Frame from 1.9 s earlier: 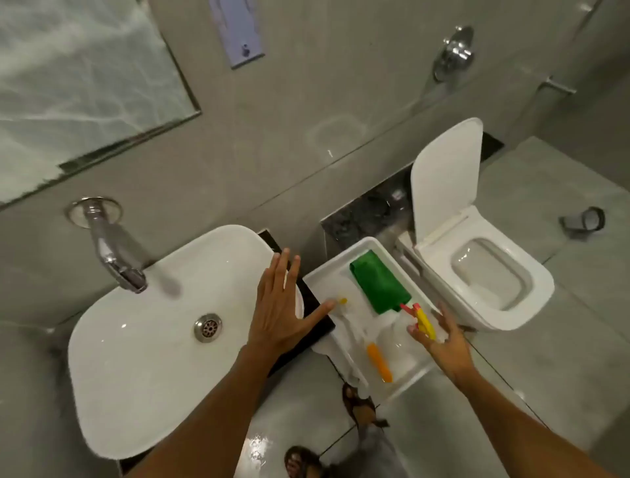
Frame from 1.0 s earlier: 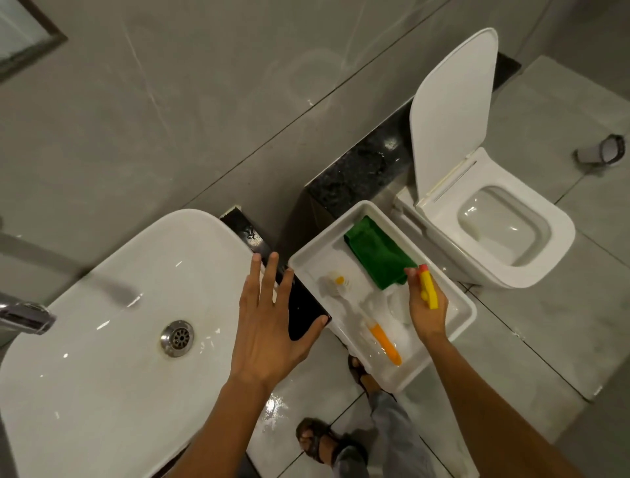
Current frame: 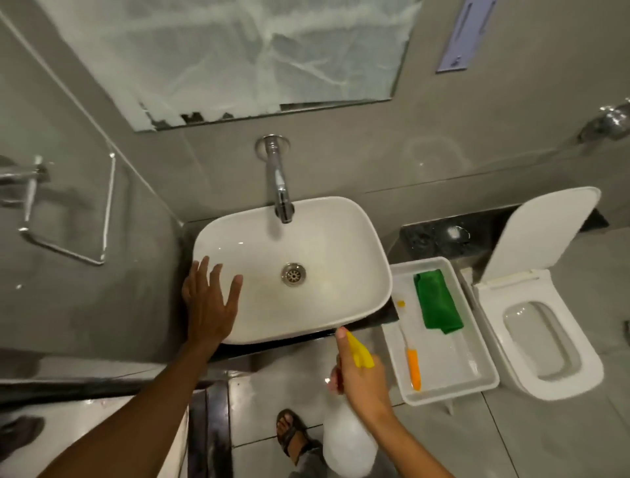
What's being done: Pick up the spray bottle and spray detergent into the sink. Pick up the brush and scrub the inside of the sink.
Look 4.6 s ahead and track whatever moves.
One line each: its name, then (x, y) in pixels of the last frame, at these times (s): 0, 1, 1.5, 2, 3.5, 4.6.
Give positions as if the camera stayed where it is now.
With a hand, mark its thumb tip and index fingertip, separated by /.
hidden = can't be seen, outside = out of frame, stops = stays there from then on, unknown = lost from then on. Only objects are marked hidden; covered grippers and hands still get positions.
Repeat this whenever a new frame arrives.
spray bottle with yellow and red trigger: (349, 414) (342, 413) (300, 411) (327, 373) (434, 356) (455, 353)
left hand: (238, 279)/(221, 270) (232, 283)/(217, 276) (230, 282)/(216, 275) (229, 282)/(217, 277) (395, 281)/(368, 252) (419, 284)/(396, 254)
right hand: (343, 329)/(335, 366) (352, 326)/(338, 351) (293, 323)/(285, 347) (337, 298)/(323, 315) (441, 314)/(432, 309) (451, 353)/(466, 366)

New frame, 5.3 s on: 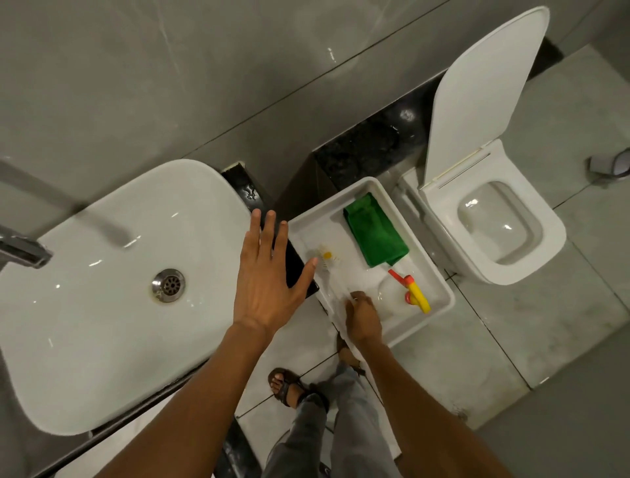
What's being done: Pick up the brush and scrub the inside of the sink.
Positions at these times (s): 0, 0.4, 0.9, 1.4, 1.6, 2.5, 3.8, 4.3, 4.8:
scrub brush with orange handle: (342, 289) (354, 289) (156, 359) (128, 336) (199, 294) (154, 391) (111, 307) (206, 351) (85, 412)
left hand: (314, 254)/(278, 219) (270, 283)/(245, 240) (53, 364)/(22, 342) (30, 367)/(23, 344) (26, 368)/(25, 345) (22, 369)/(34, 346) (21, 370)/(32, 347) (30, 371)/(29, 350) outside/(17, 346)
right hand: (351, 298)/(353, 294) (357, 292)/(353, 286) (134, 375)/(141, 351) (110, 353)/(128, 350) (182, 311)/(201, 312) (149, 397)/(150, 435) (92, 324)/(125, 314) (201, 369)/(192, 378) (64, 409)/(69, 444)

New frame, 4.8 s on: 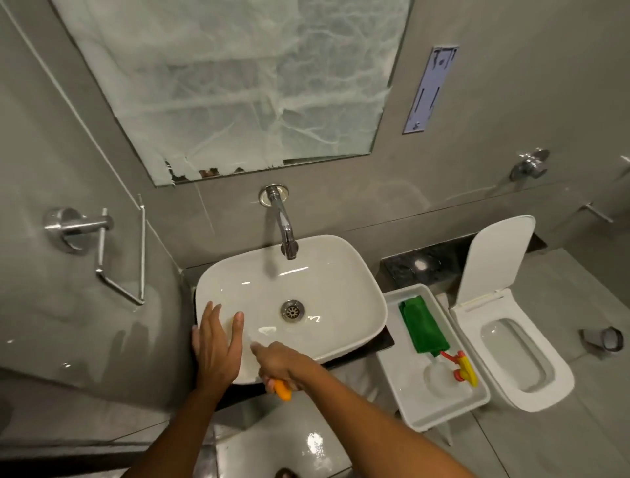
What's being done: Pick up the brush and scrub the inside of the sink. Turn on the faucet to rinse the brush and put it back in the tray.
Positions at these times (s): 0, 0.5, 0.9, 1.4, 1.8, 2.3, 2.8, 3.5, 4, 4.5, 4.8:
scrub brush with orange handle: (264, 360) (316, 327) (320, 330) (324, 327) (324, 327) (316, 337) (315, 333) (321, 329) (321, 324) (355, 321) (413, 317)
left hand: (238, 315)/(222, 309) (301, 255)/(284, 272) (301, 243)/(284, 256) (298, 246)/(286, 252) (293, 248)/(285, 257) (297, 247)/(289, 254) (295, 250)/(293, 243) (296, 249)/(289, 243) (300, 243)/(278, 244) (322, 258)/(284, 265) (364, 269)/(328, 266)
right hand: (260, 349)/(261, 371) (312, 323)/(319, 335) (316, 327)/(323, 338) (321, 325)/(328, 336) (320, 325)/(325, 338) (314, 332)/(315, 351) (317, 332)/(315, 346) (324, 326)/(326, 342) (319, 323)/(324, 334) (351, 325)/(355, 335) (411, 318)/(408, 330)

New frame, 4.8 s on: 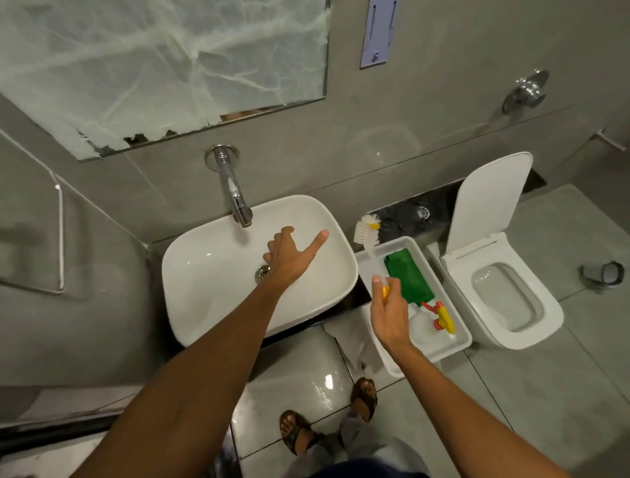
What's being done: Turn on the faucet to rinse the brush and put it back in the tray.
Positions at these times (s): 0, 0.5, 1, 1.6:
scrub brush with orange handle: (380, 276) (398, 294) (376, 296) (377, 297)
left hand: (325, 231)/(294, 229) (385, 269)/(361, 239) (377, 263)/(360, 243) (375, 263)/(363, 244)
right hand: (378, 278)/(376, 289) (400, 298)/(401, 307) (382, 301)/(384, 304) (379, 309)/(382, 299)

